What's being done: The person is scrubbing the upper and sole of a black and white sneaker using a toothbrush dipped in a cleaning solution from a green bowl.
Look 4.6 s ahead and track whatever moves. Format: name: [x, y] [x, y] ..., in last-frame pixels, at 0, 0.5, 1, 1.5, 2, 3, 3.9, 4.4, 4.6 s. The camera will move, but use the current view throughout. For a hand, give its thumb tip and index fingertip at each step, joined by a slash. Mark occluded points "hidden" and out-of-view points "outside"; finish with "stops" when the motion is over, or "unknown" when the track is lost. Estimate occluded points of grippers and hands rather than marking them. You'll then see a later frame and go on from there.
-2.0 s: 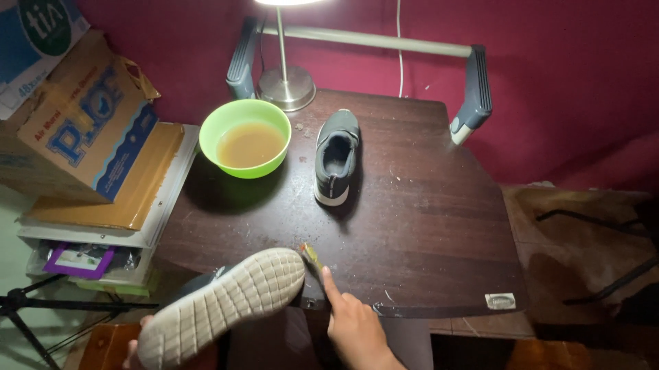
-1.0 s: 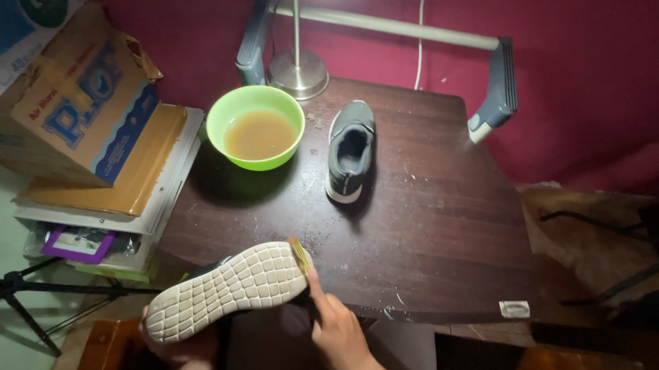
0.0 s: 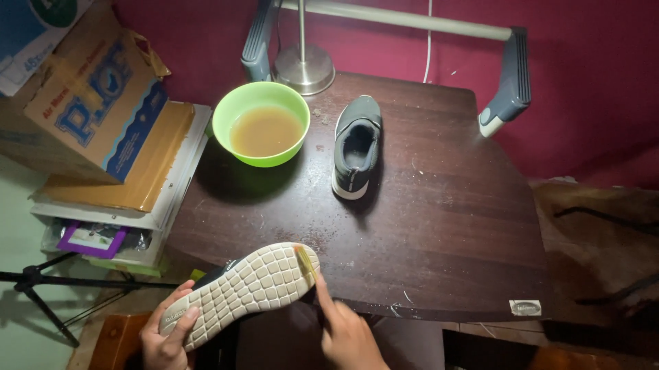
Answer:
yellow toothbrush: [309, 266] [318, 282] [317, 269] [310, 247] [292, 259] [329, 249] [330, 245] [324, 238] [315, 249]
left hand: [195, 310]/[192, 293] [197, 313]/[193, 294] [202, 312]/[198, 294] [202, 315]/[200, 295] [202, 317]/[199, 298] [204, 313]/[200, 294] [202, 315]/[200, 297] [204, 308]/[201, 289] [218, 306]/[211, 272]
right hand: [332, 331]/[319, 275] [329, 342]/[331, 294] [332, 332]/[325, 276] [332, 305]/[318, 251] [298, 321]/[297, 267] [348, 302]/[335, 256] [360, 312]/[342, 255] [350, 296]/[335, 247] [328, 304]/[327, 258]

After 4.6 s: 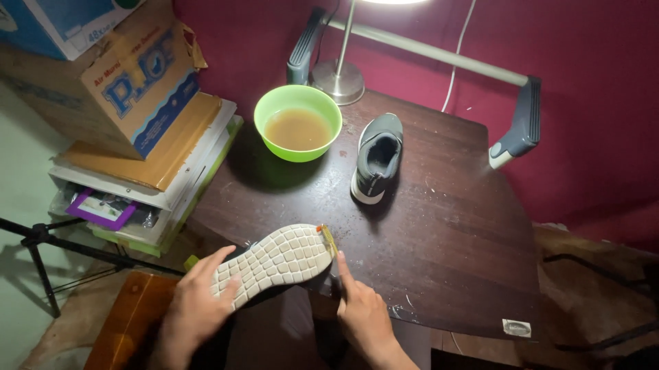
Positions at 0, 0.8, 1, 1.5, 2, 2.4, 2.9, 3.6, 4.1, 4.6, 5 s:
black and white sneaker: [268, 263] [277, 273] [276, 272] [277, 273] [277, 275] [278, 274] stops
yellow toothbrush: [331, 243] [333, 240] [317, 251] [329, 246] [338, 242] [331, 258] [327, 256] [321, 246] [323, 245] [311, 250] [318, 250]
left hand: [236, 279]/[234, 247] [286, 302]/[278, 236] [289, 302]/[280, 235] [287, 303]/[279, 237] [289, 307]/[282, 239] [290, 308]/[291, 238] [291, 310]/[288, 240] [293, 307]/[284, 238] stops
right hand: [337, 295]/[340, 252] [352, 300]/[340, 247] [343, 318]/[324, 261] [337, 305]/[338, 254] [355, 302]/[348, 252] [347, 319]/[342, 270] [346, 315]/[337, 267] [342, 312]/[331, 257] [343, 313]/[332, 254] [335, 309]/[321, 264] [340, 301]/[329, 258]

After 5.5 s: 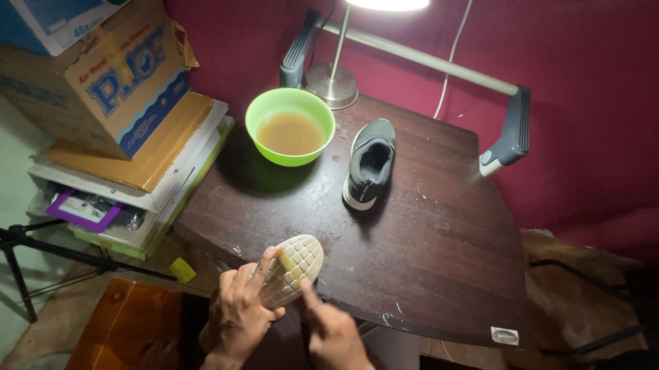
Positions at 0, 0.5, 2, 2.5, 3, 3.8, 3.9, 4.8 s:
black and white sneaker: [271, 285] [270, 278] hidden hidden [300, 296] [308, 303] [308, 305] [319, 300]
yellow toothbrush: [293, 269] [311, 280] [314, 295] [346, 285] [359, 255] [362, 239] [337, 261] [370, 224]
left hand: [283, 312]/[270, 249] [281, 304]/[262, 239] unknown
right hand: [331, 319]/[312, 273] [342, 323]/[335, 279] [333, 295]/[310, 304] [360, 292]/[320, 267] [402, 314]/[375, 266] [396, 296]/[371, 252] [371, 298]/[351, 262] [357, 260]/[368, 230]

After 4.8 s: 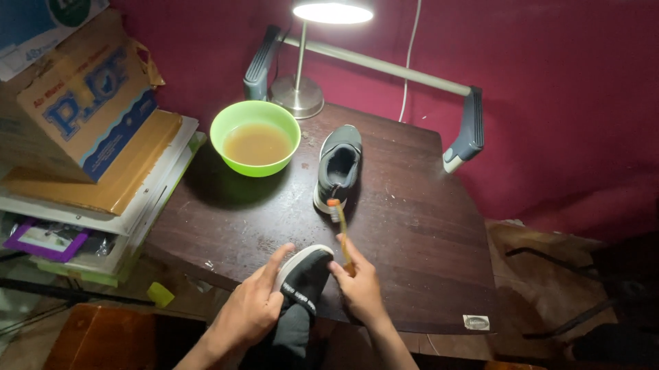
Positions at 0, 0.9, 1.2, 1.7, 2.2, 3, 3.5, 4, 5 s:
black and white sneaker: [293, 306] [293, 302] [288, 300] [285, 301] [282, 296] stops
yellow toothbrush: [342, 228] [340, 259] [347, 268] [334, 253] [330, 250] [322, 250] [325, 246] [330, 251] [336, 256]
left hand: [274, 289]/[293, 245] [308, 270]/[300, 256] [305, 266]/[298, 251] [301, 263]/[300, 249] stops
right hand: [331, 264]/[341, 234] [373, 309]/[352, 268] [379, 326]/[360, 279] [366, 306]/[345, 263] [367, 305]/[342, 259] [339, 297]/[334, 259] [355, 295]/[335, 253] [362, 302]/[341, 258] [366, 306]/[347, 263]

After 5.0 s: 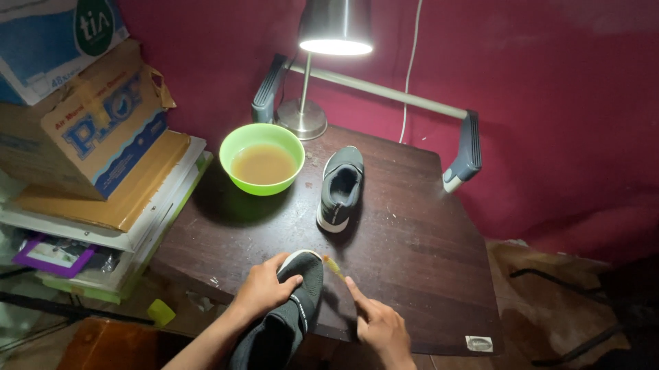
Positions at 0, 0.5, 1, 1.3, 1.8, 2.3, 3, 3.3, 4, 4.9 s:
black and white sneaker: [283, 312] [283, 313] [283, 316] [283, 314] [278, 312] [279, 311] [279, 308] [277, 304] [281, 298] [292, 316]
yellow toothbrush: [338, 271] [333, 268] [325, 262] [318, 265] [327, 270] [326, 275] [318, 297] [320, 288] [333, 267] [319, 294]
left hand: [299, 277]/[296, 261] [300, 277]/[296, 260] [299, 277]/[296, 259] [298, 277]/[296, 262] [295, 271]/[296, 260] [291, 263]/[295, 259] [287, 257]/[286, 239] [264, 283]/[253, 299] [296, 344]/[276, 351] outside/[318, 357]
right hand: [368, 321]/[349, 278] [363, 321]/[344, 275] [359, 313]/[336, 272] [354, 316]/[329, 272] [363, 315]/[338, 278] [364, 318]/[339, 279] [364, 340]/[330, 302] [357, 334]/[330, 293] [372, 324]/[347, 275] [347, 349]/[331, 292]

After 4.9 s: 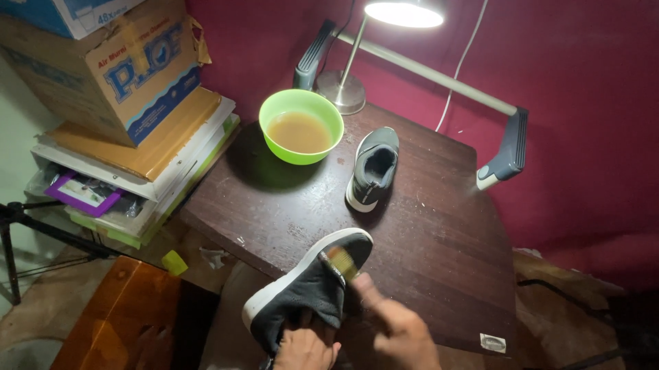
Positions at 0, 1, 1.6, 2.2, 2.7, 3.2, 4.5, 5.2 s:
black and white sneaker: [307, 288] [316, 296] [317, 296] [320, 296] [320, 263] [308, 279] [303, 279] [297, 275]
yellow toothbrush: [348, 270] [334, 274] [336, 268] [355, 260] [432, 245] [342, 304] [370, 257] [365, 217]
left hand: [339, 348]/[327, 331] [336, 350]/[327, 328] [336, 346]/[333, 331] [334, 347]/[329, 338] [329, 328]/[304, 329] [298, 307]/[302, 285] [288, 308]/[297, 280] [276, 302]/[289, 267]
right hand: [370, 328]/[360, 270] [377, 331]/[342, 273] [372, 325]/[345, 272] [402, 320]/[365, 262] [435, 289]/[444, 253] [372, 320]/[353, 308] [417, 301]/[384, 269] [388, 259]/[371, 226]

